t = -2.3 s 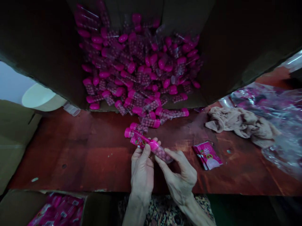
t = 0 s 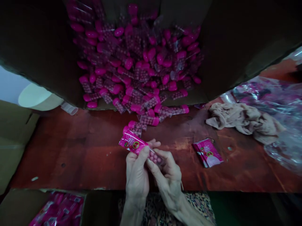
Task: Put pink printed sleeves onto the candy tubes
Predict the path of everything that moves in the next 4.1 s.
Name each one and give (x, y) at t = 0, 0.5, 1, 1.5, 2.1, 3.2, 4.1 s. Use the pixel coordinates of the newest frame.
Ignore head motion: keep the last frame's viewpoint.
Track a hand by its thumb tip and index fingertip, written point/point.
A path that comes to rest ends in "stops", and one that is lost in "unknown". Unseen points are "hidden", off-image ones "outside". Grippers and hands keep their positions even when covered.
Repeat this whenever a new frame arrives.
clear candy tube with pink cap: (154, 156) (154, 154) (160, 157) (156, 158) (151, 158) (150, 155) (149, 159)
pink printed sleeve: (134, 143) (139, 142) (147, 142) (143, 143) (136, 144) (139, 141) (136, 145)
left hand: (148, 145)/(153, 145) (147, 146)/(156, 142) (154, 151)/(165, 148) (142, 148)/(151, 144) (139, 149)/(146, 143) (142, 153)/(150, 147) (140, 155)/(143, 152)
right hand: (149, 162)/(152, 152) (153, 159)/(150, 159) (155, 162)/(150, 158) (152, 162)/(150, 166) (147, 163)/(146, 167) (149, 159)/(145, 162) (148, 161)/(148, 172)

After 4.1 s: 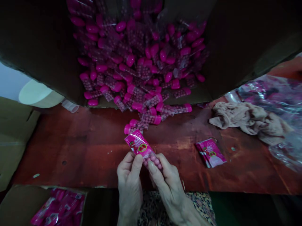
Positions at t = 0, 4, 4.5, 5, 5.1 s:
clear candy tube with pink cap: (151, 159) (154, 160) (149, 167) (147, 155) (141, 155)
pink printed sleeve: (138, 144) (144, 147) (138, 148) (143, 139) (140, 136)
left hand: (141, 154)/(145, 151) (145, 145)/(148, 142) (136, 143)/(142, 145) (144, 146)/(150, 145) (143, 145)/(149, 148)
right hand: (149, 161)/(150, 171) (148, 163)/(150, 172) (144, 169)/(150, 180) unknown

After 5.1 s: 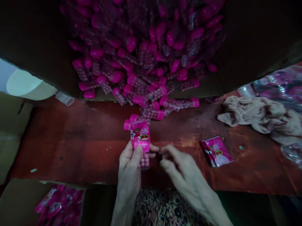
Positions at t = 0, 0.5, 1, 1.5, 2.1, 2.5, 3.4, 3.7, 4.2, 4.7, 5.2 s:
clear candy tube with pink cap: (142, 154) (165, 171) (155, 157) (150, 176) (155, 166) (156, 167) (181, 167) (176, 159) stops
pink printed sleeve: (140, 132) (173, 130) (168, 127) (168, 127) (168, 127) (168, 127) (168, 127) (168, 127) (175, 135) (176, 137) (173, 136)
left hand: (144, 144)/(151, 146) (167, 164)/(169, 157) (155, 150)/(154, 139) (123, 156)/(154, 146) (159, 161)/(156, 151) (159, 157)/(158, 155) (190, 168)/(182, 149) (164, 134)/(164, 141) (179, 127)/(172, 135) (181, 135)/(178, 141) (182, 136)/(181, 138)
right hand: (155, 157)/(155, 154) (176, 131)/(175, 143) (160, 163)/(161, 133) (146, 189)/(150, 160) (158, 179)/(156, 151) (155, 182)/(154, 161) (180, 176)/(181, 157) (172, 172)/(179, 142) (193, 147)/(188, 140) (193, 147)/(194, 155) (183, 150)/(178, 145)

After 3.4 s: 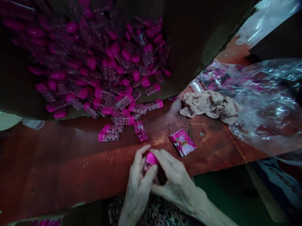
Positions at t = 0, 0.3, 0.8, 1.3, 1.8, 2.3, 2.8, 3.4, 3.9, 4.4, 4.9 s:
clear candy tube with pink cap: (150, 165) (149, 159) stops
pink printed sleeve: (140, 131) (140, 131) (144, 137) (144, 138) (141, 138) (100, 146) (97, 149) (100, 147) (106, 144) (114, 137) (116, 137)
clear candy tube with pink cap: (124, 121) (124, 121) (124, 121) (124, 121) (124, 121) (124, 121) (133, 129) (131, 135) (122, 156) (127, 151) (129, 153)
left hand: (154, 163)/(149, 148) (132, 138)/(135, 145) (142, 129)/(139, 138) (143, 136)/(143, 142) (141, 137)/(143, 138) (97, 143)/(97, 142) (90, 148)/(91, 150) (92, 145)/(94, 144) (95, 144)/(99, 143) (111, 140)/(117, 138) (116, 142)/(124, 138)
right hand: (150, 174)/(147, 155) (147, 172)/(149, 142) (155, 144)/(150, 139) (155, 144)/(156, 151) (146, 148)/(142, 146) (134, 136)/(133, 137) (135, 137)/(125, 138) (130, 142)/(129, 133) (121, 165)/(118, 153) (129, 160)/(125, 145) (130, 160)/(124, 147)

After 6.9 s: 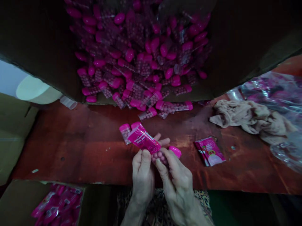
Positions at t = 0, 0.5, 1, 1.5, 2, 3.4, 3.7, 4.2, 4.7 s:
pink printed sleeve: (144, 139) (138, 144) (139, 142) (141, 137) (148, 142) hidden hidden hidden hidden
clear candy tube with pink cap: (137, 127) (137, 127) (137, 127) (137, 127) (137, 127) (137, 127) (138, 133) (144, 136) (144, 134)
left hand: (146, 147)/(159, 141) (142, 146)/(154, 141) (142, 145)/(147, 142) (142, 143)/(151, 144) (150, 148)/(158, 138) unknown
right hand: (160, 161)/(156, 149) (155, 165)/(150, 151) (163, 153)/(159, 167) (159, 153)/(158, 170) (163, 156)/(157, 165) (173, 139)/(171, 139) (141, 140)/(144, 136) (149, 147)/(153, 135) (210, 157)/(207, 149)

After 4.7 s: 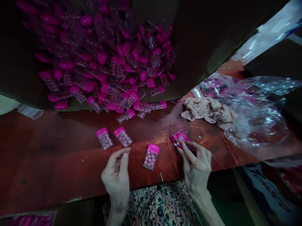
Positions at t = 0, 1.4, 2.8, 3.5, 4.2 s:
clear candy tube with pink cap: (151, 156) (151, 156) (151, 156) (147, 154) (137, 161)
pink printed sleeve: (180, 139) (141, 156) (134, 162) (112, 151) (121, 146)
left hand: (126, 155)/(126, 150) (147, 153)/(148, 151) (133, 156)/(132, 155) (106, 146)/(110, 145) (125, 147)/(125, 147)
right hand: (182, 148)/(179, 141) (155, 158)/(155, 168) (147, 159)/(145, 175) (143, 158)/(148, 142) (137, 165)/(135, 148)

